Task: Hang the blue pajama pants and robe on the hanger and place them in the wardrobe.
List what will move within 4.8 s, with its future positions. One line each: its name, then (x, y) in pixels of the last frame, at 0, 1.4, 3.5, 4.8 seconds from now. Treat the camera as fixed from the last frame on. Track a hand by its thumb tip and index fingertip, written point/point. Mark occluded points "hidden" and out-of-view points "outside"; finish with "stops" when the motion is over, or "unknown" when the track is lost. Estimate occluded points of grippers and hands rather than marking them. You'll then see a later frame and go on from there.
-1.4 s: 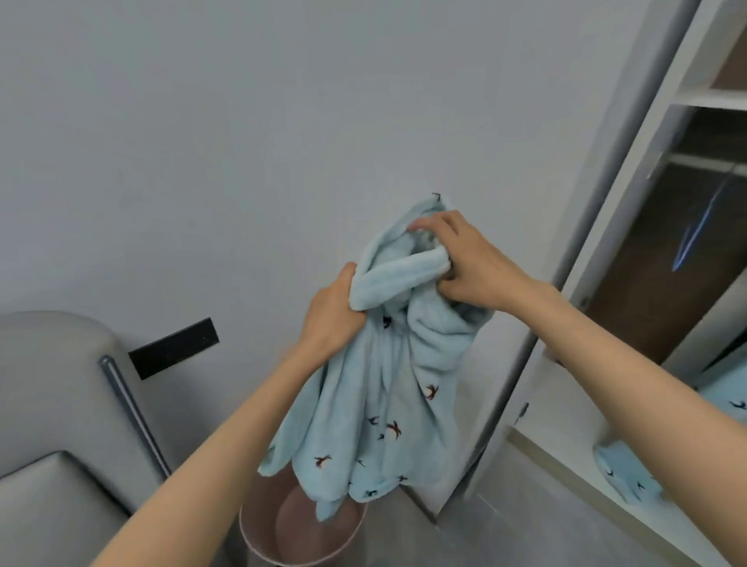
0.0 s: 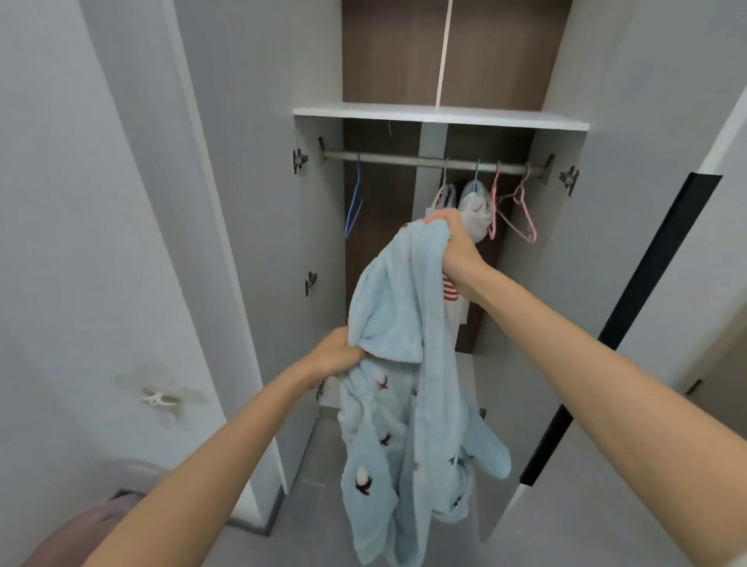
light blue fleece robe with bird print: (406, 386) (410, 336) (324, 369) (363, 390)
left hand: (378, 342)/(383, 335) (394, 357)/(393, 341) (332, 229)/(354, 231) (363, 271)/(371, 289)
right hand: (419, 237)/(422, 230) (432, 194)/(421, 222) (365, 325)/(366, 324) (420, 253)/(418, 294)

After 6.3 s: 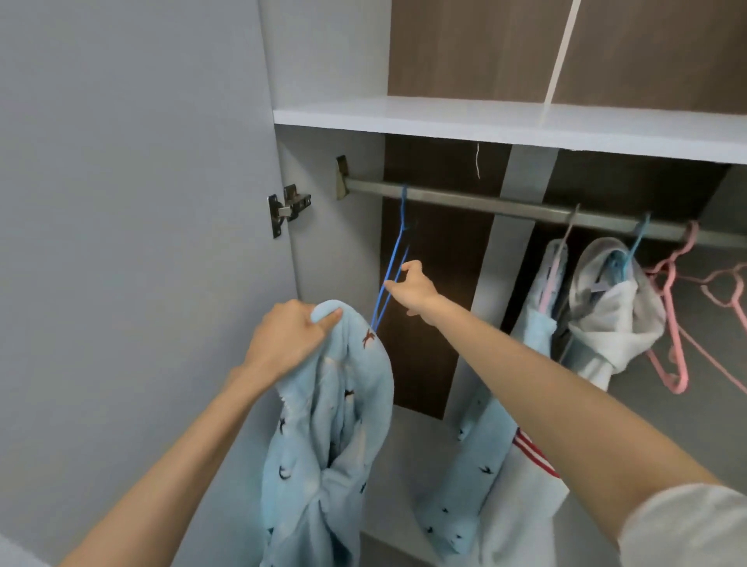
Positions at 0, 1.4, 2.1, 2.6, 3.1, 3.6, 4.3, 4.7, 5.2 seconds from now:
light blue fleece robe with bird print: (329, 433) (353, 423) outside outside outside (362, 557) (444, 552) (494, 491) (485, 559)
blue wire hanger: (393, 267) (472, 327) outside outside outside outside outside outside outside
left hand: (337, 306)/(300, 333) (376, 313)/(353, 333) (407, 407)/(391, 409) (435, 398)/(414, 411) (411, 383)/(394, 393) (455, 354)/(452, 365) (639, 441)/(643, 420) (495, 310)/(432, 232) (490, 278)/(448, 331)
right hand: (385, 281)/(401, 269) (472, 290)/(465, 267) (623, 507)/(660, 556) (558, 496)/outside (530, 468)/(550, 502) (471, 447)/(494, 497) (647, 440)/(648, 501) outside (707, 456)/(735, 523)

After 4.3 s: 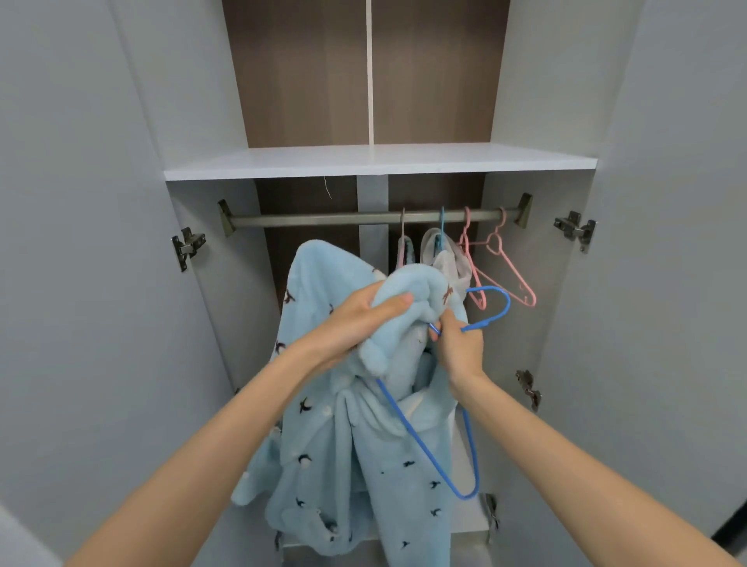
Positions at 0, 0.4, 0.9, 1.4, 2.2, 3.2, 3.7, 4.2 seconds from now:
light blue fleece robe with bird print: (356, 403) (377, 366) (379, 399) (362, 368) (375, 377) (353, 406) (334, 411) (366, 429)
blue wire hanger: (432, 386) (442, 350) (450, 374) (444, 372) (476, 387) (431, 298) (402, 300) (377, 319)
left hand: (413, 293)/(420, 290) (350, 266)/(305, 233) (342, 247)/(326, 279) (360, 275)/(360, 276) (322, 222)/(325, 236) (350, 266)/(360, 264) (314, 276)/(329, 264) (308, 331)/(325, 328)
right hand: (441, 313)/(443, 336) (476, 273)/(474, 302) (464, 309)/(473, 329) (460, 306)/(471, 317) (484, 326)/(498, 332) (413, 380)/(412, 378) (448, 411)/(438, 390) (499, 360)/(485, 346)

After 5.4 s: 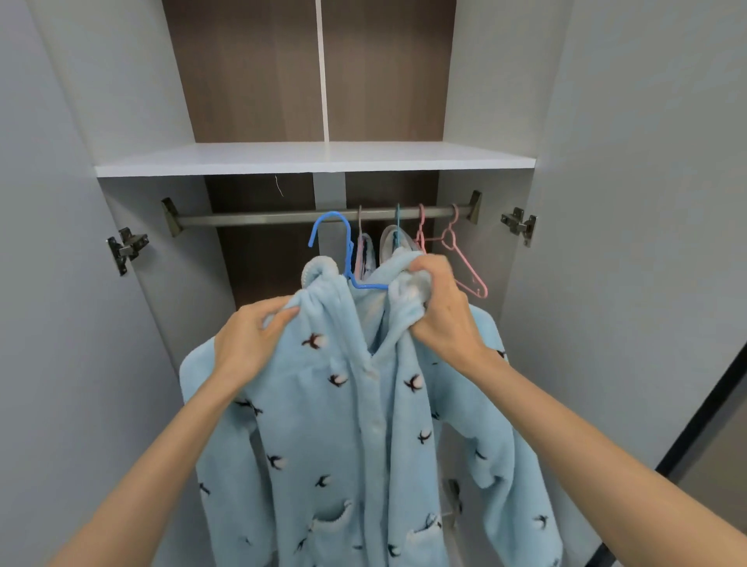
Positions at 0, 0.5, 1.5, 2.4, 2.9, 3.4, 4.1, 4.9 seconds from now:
light blue fleece robe with bird print: (362, 421) (349, 427) (382, 415) (334, 414) (327, 424) (350, 435) (398, 437) (362, 435)
blue wire hanger: (353, 275) (365, 291) (382, 287) (307, 279) (349, 297) (378, 317) (381, 317) (370, 313)
left hand: (295, 302)/(307, 294) (300, 305)/(309, 305) (357, 284)/(360, 307) (301, 288)/(303, 304) (342, 294)/(343, 310) (371, 309)/(365, 327) (315, 298)/(309, 308) (318, 321)/(344, 300)
right hand: (403, 304)/(411, 266) (408, 326)/(404, 311) (442, 310)/(439, 283) (399, 367)/(408, 364) (402, 367)/(394, 349) (387, 318)/(396, 318) (401, 316)/(410, 320) (387, 309)/(395, 311)

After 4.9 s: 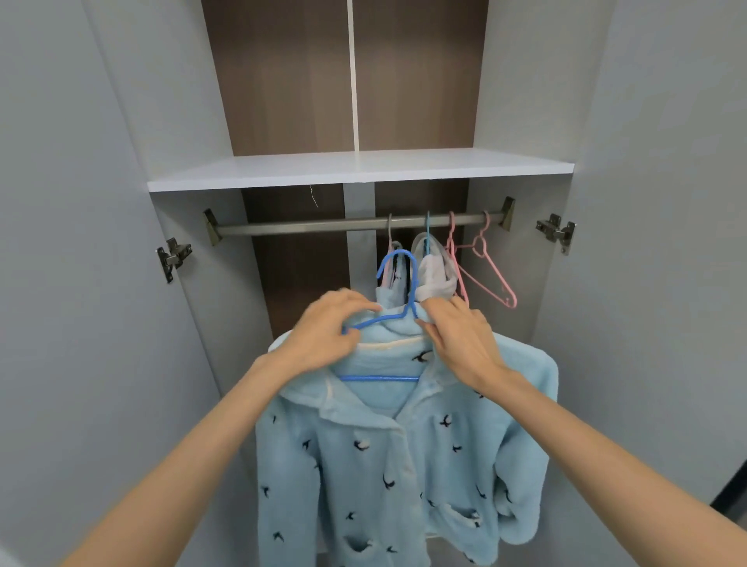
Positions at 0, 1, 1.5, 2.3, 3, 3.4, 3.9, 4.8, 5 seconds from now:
light blue fleece robe with bird print: (394, 444) (373, 440) (386, 445) (387, 455) (408, 451) (389, 450) (375, 439) stops
blue wire hanger: (403, 321) (392, 332) (390, 322) (405, 338) (405, 338) (403, 327) (397, 321) (405, 320) (395, 317)
left hand: (351, 329)/(376, 308) (372, 324)/(373, 333) (367, 317)/(373, 328) (385, 329)/(392, 335) (384, 322)/(390, 333) (378, 315)/(384, 324) (373, 310)/(378, 317) (383, 309)/(385, 316) (376, 309)/(377, 311)
right hand: (420, 317)/(428, 319) (445, 294)/(437, 303) (448, 298)/(444, 295) (435, 335)/(414, 333) (424, 335)/(436, 339) (429, 314)/(459, 332) (445, 309)/(436, 327) (418, 322)/(410, 306) (405, 321)/(403, 328)

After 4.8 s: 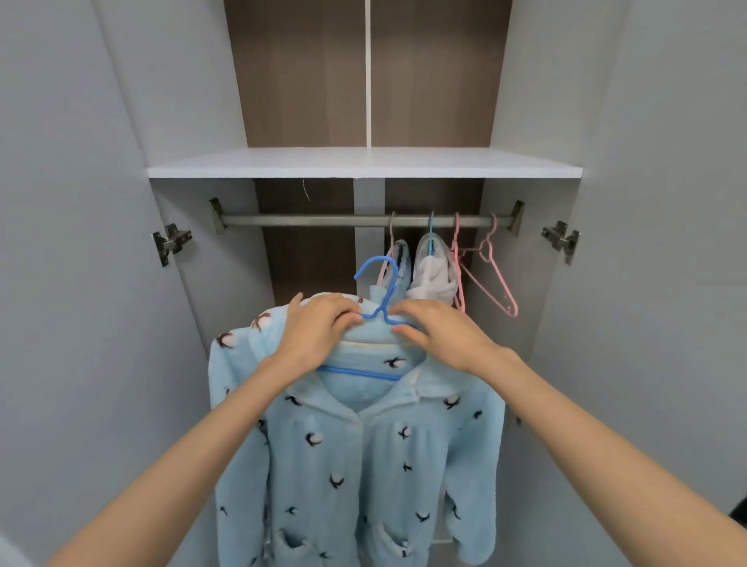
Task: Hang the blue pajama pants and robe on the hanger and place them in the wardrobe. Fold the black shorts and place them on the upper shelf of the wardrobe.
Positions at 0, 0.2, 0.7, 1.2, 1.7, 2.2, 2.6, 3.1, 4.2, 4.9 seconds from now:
light blue fleece robe with bird print: (356, 442) (355, 441) (350, 413) (321, 355) (323, 349) (341, 354) (343, 368) stops
blue wire hanger: (381, 320) (371, 316) (342, 291) (316, 236) (337, 230) (343, 241) (342, 240) (342, 240) (342, 240) hidden
left hand: (359, 308)/(362, 315) (351, 307)/(354, 309) (291, 306)/(287, 282) (303, 260)/(306, 272) (327, 270)/(324, 273) (335, 278)/(332, 280) (319, 257)/(319, 245) (311, 311)/(312, 297) outside unknown
right hand: (393, 324)/(388, 307) (379, 322)/(379, 329) (346, 306)/(338, 313) (309, 255)/(307, 251) (331, 248)/(328, 244) (342, 256)/(345, 252) (346, 244)/(346, 238) (367, 308)/(362, 303) outside unknown

